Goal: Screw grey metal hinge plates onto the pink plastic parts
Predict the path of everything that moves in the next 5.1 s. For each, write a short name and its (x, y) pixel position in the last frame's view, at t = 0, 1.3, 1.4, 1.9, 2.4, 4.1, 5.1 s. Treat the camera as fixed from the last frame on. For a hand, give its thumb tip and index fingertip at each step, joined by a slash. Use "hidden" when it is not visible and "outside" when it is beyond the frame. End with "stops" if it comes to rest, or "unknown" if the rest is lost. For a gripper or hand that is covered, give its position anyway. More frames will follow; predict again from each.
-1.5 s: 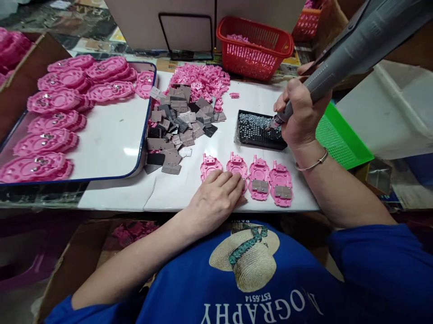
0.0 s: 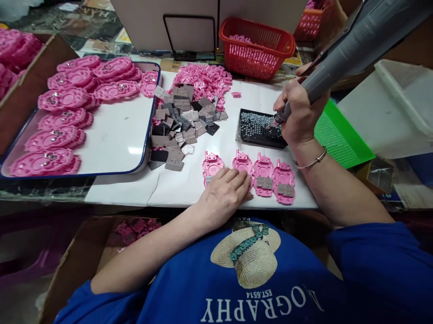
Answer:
grey electric screwdriver: (345, 56) (319, 96) (324, 95) (346, 122) (373, 125) (394, 126) (329, 116)
left hand: (252, 191)/(250, 180) (253, 192)/(250, 179) (251, 189)/(249, 179) (253, 184)/(246, 168) (249, 190)/(251, 182) (249, 190)/(253, 182) (252, 175)/(246, 171)
right hand: (291, 80)/(299, 76) (260, 111)/(273, 92) (267, 103)/(281, 86) (343, 98)/(328, 78) unknown

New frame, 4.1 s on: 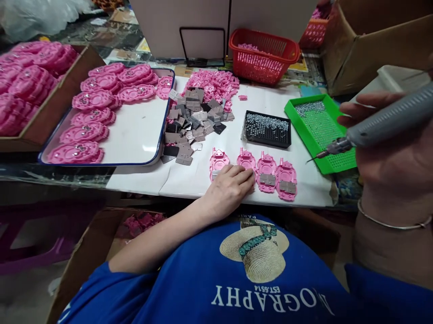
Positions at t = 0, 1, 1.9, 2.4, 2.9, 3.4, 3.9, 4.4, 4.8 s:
grey electric screwdriver: (386, 124) (321, 114) (300, 106) (295, 110) (336, 72) (336, 59) (333, 60) (316, 97) (311, 101)
left hand: (252, 185)/(256, 178) (254, 169)/(249, 165) (253, 184)/(255, 174) (251, 183)/(255, 174) (255, 186)/(256, 175) (256, 186)/(257, 176) (257, 186)/(257, 176) (254, 185)/(256, 175) (253, 184)/(256, 175)

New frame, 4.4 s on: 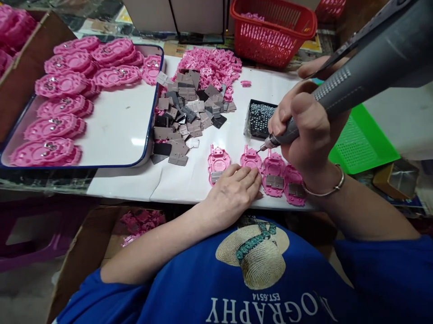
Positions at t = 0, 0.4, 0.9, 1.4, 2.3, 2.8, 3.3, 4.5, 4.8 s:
grey electric screwdriver: (352, 83) (340, 89) (348, 85) (402, 16) (384, 28) (384, 27) (317, 77) (278, 90) (303, 71)
pink plastic shell with grey plate: (219, 167) (219, 167) (219, 167) (219, 163) (220, 165) (223, 165) (229, 166) stops
left hand: (259, 189)/(262, 177) (258, 187)/(262, 177) (259, 189)/(261, 177) (246, 192)/(247, 178) (232, 192)/(234, 179) (233, 193)/(236, 179) (239, 195)/(242, 181) (241, 195)/(242, 179) (241, 197)/(240, 184)
right hand: (291, 100)/(305, 76) (289, 105)/(293, 80) (272, 117)/(282, 108) (326, 48)/(332, 46) (316, 59)/(324, 44) (314, 59)/(327, 49) (294, 43)/(296, 63) (227, 110)/(244, 87) (254, 74)/(267, 75)

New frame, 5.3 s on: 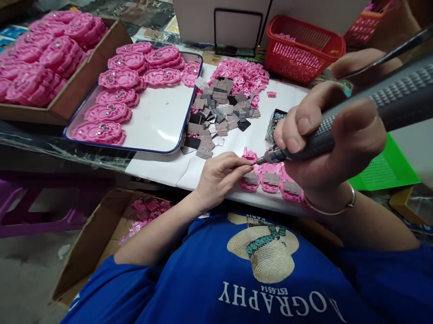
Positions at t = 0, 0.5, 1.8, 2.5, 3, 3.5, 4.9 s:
grey electric screwdriver: (355, 117) (354, 116) (306, 110) outside (408, 54) (397, 60) (323, 107)
left hand: (253, 168)/(253, 170) (262, 172)/(248, 171) (262, 190)/(255, 174) (261, 190)/(262, 176) (259, 190)/(258, 173) (259, 191)/(257, 173) (264, 191)/(255, 176)

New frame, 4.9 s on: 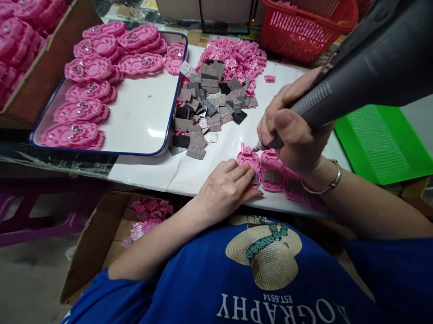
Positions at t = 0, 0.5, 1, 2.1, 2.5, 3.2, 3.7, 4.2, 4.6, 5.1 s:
grey electric screwdriver: (342, 88) outside outside outside outside hidden hidden hidden hidden hidden
pink plastic shell with grey plate: (248, 167) (252, 166) (248, 164) (277, 175) (268, 208) (211, 216) hidden hidden hidden hidden
pink plastic shell with grey plate: (272, 170) (272, 170) (272, 170) (284, 183) (304, 191) (212, 204) hidden hidden hidden hidden
pink plastic shell with grey plate: (294, 183) (294, 183) (294, 183) (297, 176) (308, 185) (209, 199) hidden hidden hidden hidden
pink plastic shell with grey plate: (315, 197) (315, 197) (322, 186) (292, 188) (303, 173) (212, 183) hidden hidden hidden hidden
left hand: (265, 192)/(255, 175) (259, 181)/(251, 156) (255, 173)/(245, 135) (297, 189)/(275, 167) (269, 215)/(267, 207) (211, 225)/(206, 171) (139, 233)/(136, 211) (123, 161)/(138, 153) (99, 59)/(103, 56) (127, 68)/(129, 75)

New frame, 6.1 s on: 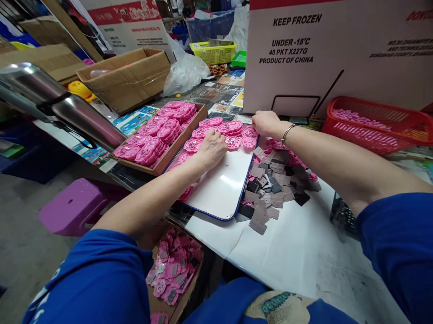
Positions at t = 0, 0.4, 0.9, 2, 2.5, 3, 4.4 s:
pink oval plastic shell: (249, 138) (255, 128) (333, 238) outside stops
pink oval plastic shell: (229, 142) (229, 142) (288, 221) (382, 298) stops
stack of pink plastic shells: (231, 129) (231, 129) (231, 129) (231, 129) (231, 129) (231, 130) (330, 252)
left hand: (220, 145)/(221, 150) (215, 142)/(213, 150) (272, 217)/(259, 211) (241, 135)/(242, 133) unknown
right hand: (254, 127)/(255, 127) (261, 115)/(260, 117) (341, 208)/(340, 209) (363, 236)/(349, 229) (294, 166)/(293, 172) (289, 167)/(288, 172) (418, 251)/(400, 245)

